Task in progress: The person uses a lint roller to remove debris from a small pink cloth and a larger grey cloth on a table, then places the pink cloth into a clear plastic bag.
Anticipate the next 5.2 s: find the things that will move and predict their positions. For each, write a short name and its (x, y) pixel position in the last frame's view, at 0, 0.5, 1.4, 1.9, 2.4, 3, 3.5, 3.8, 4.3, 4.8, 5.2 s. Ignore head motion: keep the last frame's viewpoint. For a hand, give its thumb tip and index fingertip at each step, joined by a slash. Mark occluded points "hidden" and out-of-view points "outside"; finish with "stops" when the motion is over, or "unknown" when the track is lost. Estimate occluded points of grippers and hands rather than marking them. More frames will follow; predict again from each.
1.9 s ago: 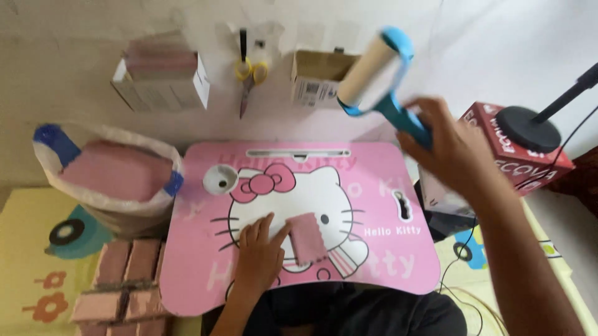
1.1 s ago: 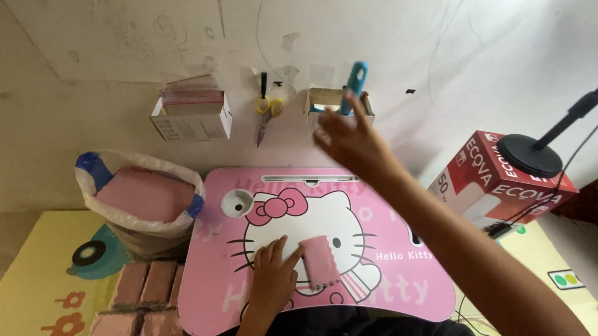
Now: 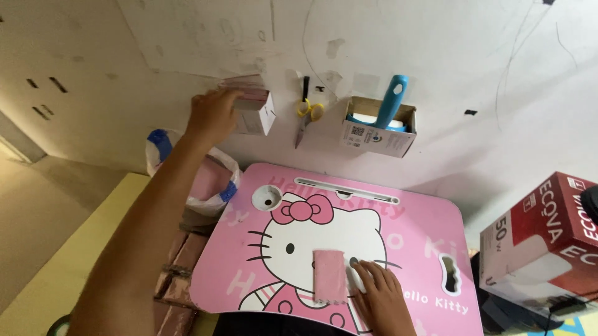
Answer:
small folded pink cloth: (330, 275) (330, 275) (330, 275) (330, 275) (330, 275) (330, 275) (330, 275) (330, 286) (385, 268) (360, 269) (354, 272)
small clear plastic bag: hidden hidden hidden (313, 261) (328, 290) (329, 283) (323, 284) (320, 284) (323, 280) (331, 295) (332, 298)
left hand: (231, 109)/(241, 93) (226, 103)/(236, 107) (212, 140)/(212, 145) (304, 292)/(305, 295) (326, 317)/(318, 316) (306, 270)/(308, 269) (303, 263)/(304, 264) (304, 264)/(306, 264) (310, 267)/(310, 267) (327, 286)/(327, 282) (328, 286)/(330, 283)
right hand: (353, 289)/(353, 264) (354, 291)/(356, 265) (363, 292)/(358, 276) (332, 272)/(337, 251) (342, 286)/(348, 264) (356, 278)/(361, 252) (363, 279)/(341, 257) (353, 285)/(343, 268) (404, 270)/(416, 265) (374, 276)/(385, 268) (368, 270)/(375, 263)

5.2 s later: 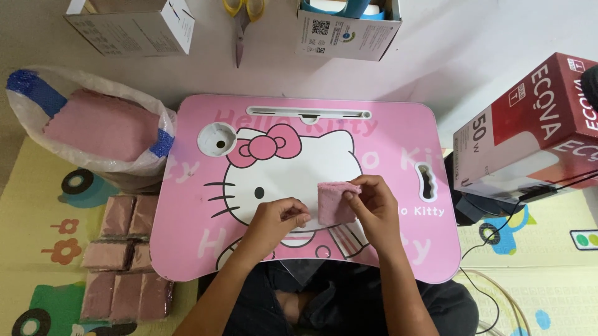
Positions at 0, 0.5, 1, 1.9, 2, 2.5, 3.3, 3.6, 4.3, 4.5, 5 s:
small folded pink cloth: (336, 203) (334, 202) (326, 208) (322, 220) (321, 222) (318, 222) (308, 198) (308, 205) (307, 212) (307, 213) (314, 214)
small clear plastic bag: (315, 230) (315, 225) (317, 221) (317, 224) (317, 224) (316, 222) (309, 193) (308, 198) (308, 201) (308, 200) (315, 198)
left hand: (309, 219)/(310, 215) (309, 211)/(308, 209) (306, 207)/(306, 207) (304, 206)/(306, 208) (308, 208)/(307, 207) (309, 207)/(310, 204) (287, 190)/(290, 168) (291, 198)/(295, 183) (291, 196)/(286, 167) (292, 195)/(282, 163) (299, 203)/(283, 166)
right hand: (349, 194)/(355, 185) (346, 190)/(353, 181) (336, 196)/(342, 186) (326, 211)/(332, 194) (324, 214)/(329, 196) (324, 213)/(327, 195) (330, 204)/(333, 179) (329, 206)/(329, 187) (330, 206)/(334, 180) (332, 202)/(344, 169) (337, 194)/(352, 168)

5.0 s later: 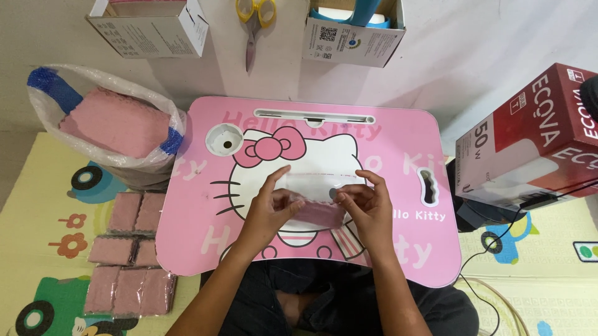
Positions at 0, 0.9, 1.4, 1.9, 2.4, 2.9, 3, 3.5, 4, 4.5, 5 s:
small folded pink cloth: (318, 214) (316, 209) (317, 213) (317, 214) (315, 208) (316, 210) (317, 211) (318, 211) (315, 209) (322, 202) (308, 194)
small clear plastic bag: (319, 200) (316, 196) (319, 195) (320, 195) (317, 190) (318, 194) (318, 197) (319, 212) (316, 210) (322, 202) (308, 192)
left hand: (303, 204)/(289, 167) (301, 200)/(295, 169) (306, 199)/(295, 170) (304, 196)/(308, 191) (294, 191)/(302, 187) (292, 191)/(299, 187) (291, 191)/(299, 188) (286, 199)/(294, 198) (292, 209)/(290, 195) (315, 213)/(326, 200) (304, 204)/(308, 185)
right hand: (340, 196)/(356, 171) (330, 203)/(337, 181) (333, 198)/(348, 178) (339, 194)/(349, 172) (340, 192)/(327, 185) (339, 195)/(330, 183) (340, 193)/(331, 183) (346, 199)/(335, 196) (335, 206)/(334, 194) (334, 200)/(337, 176) (313, 209)/(312, 187)

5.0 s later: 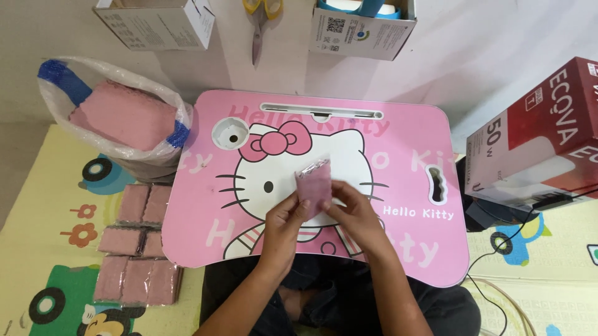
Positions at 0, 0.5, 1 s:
small folded pink cloth: (314, 189) (306, 210) (294, 232)
small clear plastic bag: (314, 187) (306, 210) (294, 232)
left hand: (310, 199)/(314, 180) (273, 210)/(278, 199) (269, 226)/(271, 229)
right hand: (319, 204)/(317, 182) (322, 215)/(323, 184) (307, 230)/(305, 199)

